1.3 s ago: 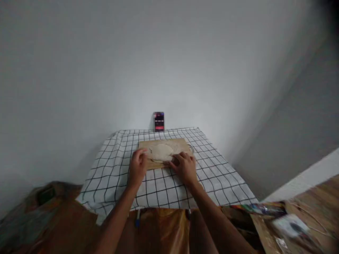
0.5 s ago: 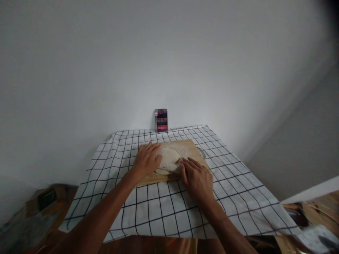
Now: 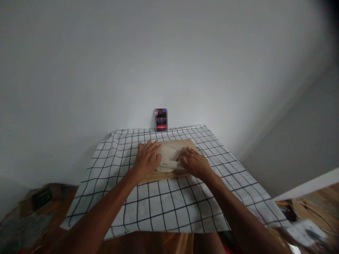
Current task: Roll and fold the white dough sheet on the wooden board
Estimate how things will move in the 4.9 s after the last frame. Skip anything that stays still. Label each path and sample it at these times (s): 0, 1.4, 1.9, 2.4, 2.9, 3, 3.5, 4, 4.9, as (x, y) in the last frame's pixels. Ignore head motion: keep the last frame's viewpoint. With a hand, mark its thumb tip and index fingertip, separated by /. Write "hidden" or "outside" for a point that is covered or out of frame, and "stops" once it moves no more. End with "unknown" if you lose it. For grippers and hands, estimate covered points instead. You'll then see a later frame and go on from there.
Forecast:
pale wooden rolling pin: (169, 164) (169, 167) (169, 166) (170, 174) (186, 149) (190, 147) (190, 146) (193, 145) (186, 148)
left hand: (157, 154)/(162, 146) (156, 158)/(158, 150) (156, 158)/(158, 149) (156, 170)/(159, 156) (143, 164)/(146, 157) (151, 165)/(154, 160) (174, 166)/(168, 157) (168, 162)/(164, 150) (136, 136)/(141, 132)
right hand: (183, 158)/(181, 155) (183, 160)/(180, 160) (182, 160)/(181, 156) (180, 178)/(177, 167) (190, 164)/(189, 164) (192, 163)/(192, 165) (192, 163)/(190, 162) (194, 162)/(191, 162) (187, 161)/(193, 168)

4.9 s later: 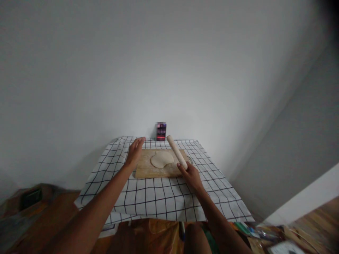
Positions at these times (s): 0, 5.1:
pale wooden rolling pin: (178, 153) (166, 157)
left hand: (143, 139)/(145, 138) (158, 149)/(159, 148)
right hand: (178, 163)/(183, 171) (172, 149)/(173, 153)

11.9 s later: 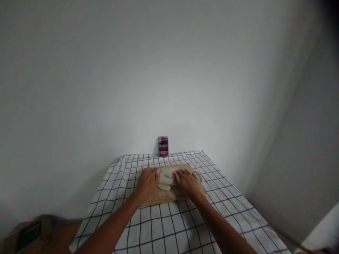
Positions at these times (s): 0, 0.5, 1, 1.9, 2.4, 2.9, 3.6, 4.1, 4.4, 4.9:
pale wooden rolling pin: (167, 181) (167, 174) (169, 179) (169, 173) (167, 170) (170, 174) (170, 190) (168, 184) (169, 186) (169, 187)
right hand: (175, 175)/(176, 175) (172, 161)/(173, 164) (177, 172)/(177, 173) (174, 160)/(175, 163) (172, 155)/(174, 158) (176, 165)/(177, 168) (179, 186)/(176, 179) (174, 172)/(174, 172) (176, 176)/(175, 173) (176, 177)/(174, 174)

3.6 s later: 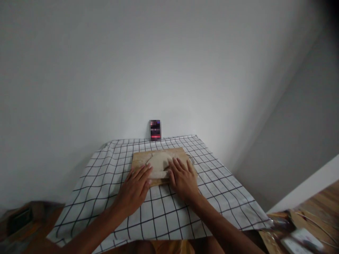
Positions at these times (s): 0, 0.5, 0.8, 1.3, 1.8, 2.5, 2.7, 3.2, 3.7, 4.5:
pale wooden rolling pin: (160, 174) (158, 169) (159, 170) (160, 171) (161, 172) (161, 169) (160, 173) (161, 173) (163, 164) (164, 164)
left hand: (148, 180)/(156, 169) (151, 169)/(153, 162) (151, 171)/(153, 161) (152, 171)/(152, 161) (153, 172)/(153, 162) (153, 168)/(152, 159) (153, 176)/(153, 164) (155, 177)/(157, 172) (157, 164)/(154, 156) (158, 165)/(154, 157)
right hand: (170, 170)/(167, 163) (165, 156)/(165, 157) (168, 160)/(166, 158) (167, 161)/(165, 158) (168, 162)/(166, 158) (167, 160)/(166, 157) (168, 166)/(167, 159) (169, 161)/(171, 161) (168, 152)/(166, 152) (170, 153)/(168, 154)

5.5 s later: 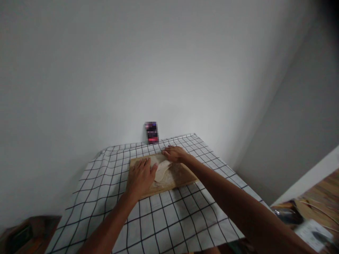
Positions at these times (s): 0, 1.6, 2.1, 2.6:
left hand: (156, 165)/(152, 160) (148, 154)/(147, 157) unknown
right hand: (163, 152)/(162, 155) (158, 145)/(160, 148) (162, 149)/(163, 151) (168, 155)/(168, 157)

